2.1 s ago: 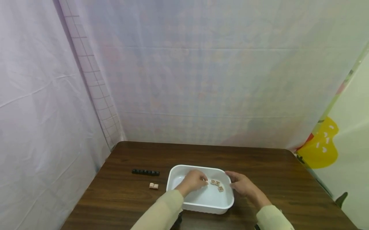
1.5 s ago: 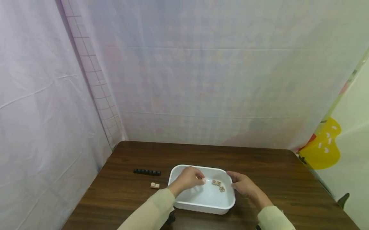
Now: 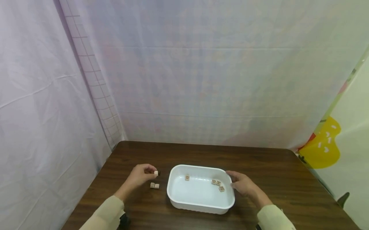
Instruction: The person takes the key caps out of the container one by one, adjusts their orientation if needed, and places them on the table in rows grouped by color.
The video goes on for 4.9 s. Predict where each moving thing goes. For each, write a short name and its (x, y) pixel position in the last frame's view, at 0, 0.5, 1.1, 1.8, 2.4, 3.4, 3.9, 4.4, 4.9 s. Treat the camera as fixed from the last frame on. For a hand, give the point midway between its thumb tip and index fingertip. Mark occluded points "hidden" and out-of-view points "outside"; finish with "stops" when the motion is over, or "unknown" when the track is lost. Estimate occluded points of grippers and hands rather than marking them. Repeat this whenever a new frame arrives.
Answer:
beige key cap: (156, 172) (147, 180) (148, 184) stops
left hand: (163, 172) (154, 178) (154, 184) (154, 183) (168, 172) (201, 177) (217, 179) (218, 182) (216, 182)

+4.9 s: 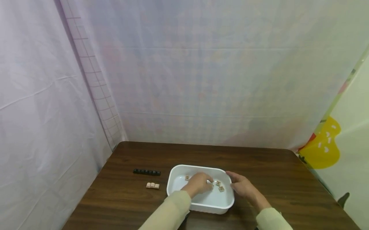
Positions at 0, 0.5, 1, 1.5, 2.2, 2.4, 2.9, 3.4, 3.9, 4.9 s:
beige key cap: (212, 184) (209, 184) (208, 181) (204, 180) (199, 177) (197, 175) (187, 172) (171, 170) (147, 174) (144, 185)
left hand: (216, 182) (215, 183) (212, 181) (210, 180) (205, 175) (203, 174) (194, 171) (179, 169) (155, 173) (151, 184)

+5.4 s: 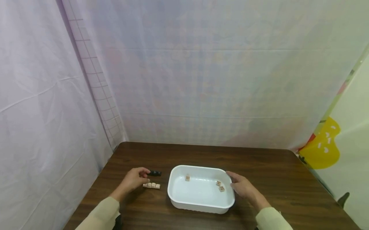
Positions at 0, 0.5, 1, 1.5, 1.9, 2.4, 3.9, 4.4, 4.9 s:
beige key cap: (221, 188) (221, 188) (221, 188) (221, 188) (221, 191) (221, 193) (217, 186) (209, 180) (202, 177)
left hand: (156, 176) (187, 171) (215, 179) (225, 184) (225, 190) (225, 191) (222, 185) (214, 179) (209, 177)

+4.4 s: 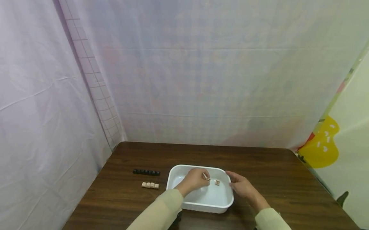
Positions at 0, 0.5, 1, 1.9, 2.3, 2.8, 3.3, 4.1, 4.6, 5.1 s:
beige key cap: (208, 180) (201, 177) (192, 172) (170, 169) (147, 174) (139, 183) stops
left hand: (213, 179) (207, 176) (199, 171) (176, 167) (154, 173) (146, 182) (147, 182) (170, 169) (201, 171) (219, 176)

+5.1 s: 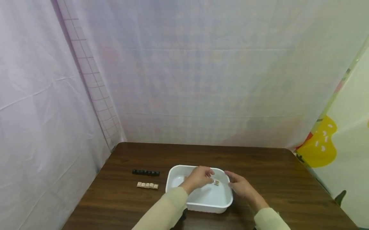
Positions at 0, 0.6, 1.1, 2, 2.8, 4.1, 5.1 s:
beige key cap: (216, 183) (215, 185) (213, 185) (206, 179) (199, 176) (174, 170) (133, 182)
left hand: (218, 176) (219, 183) (219, 184) (213, 178) (206, 175) (180, 168) (140, 180)

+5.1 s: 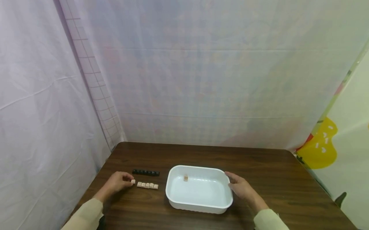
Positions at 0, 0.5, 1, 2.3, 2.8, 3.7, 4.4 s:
left hand: (140, 180) (142, 183) (149, 172) (196, 179) (195, 180) (198, 175) (192, 173)

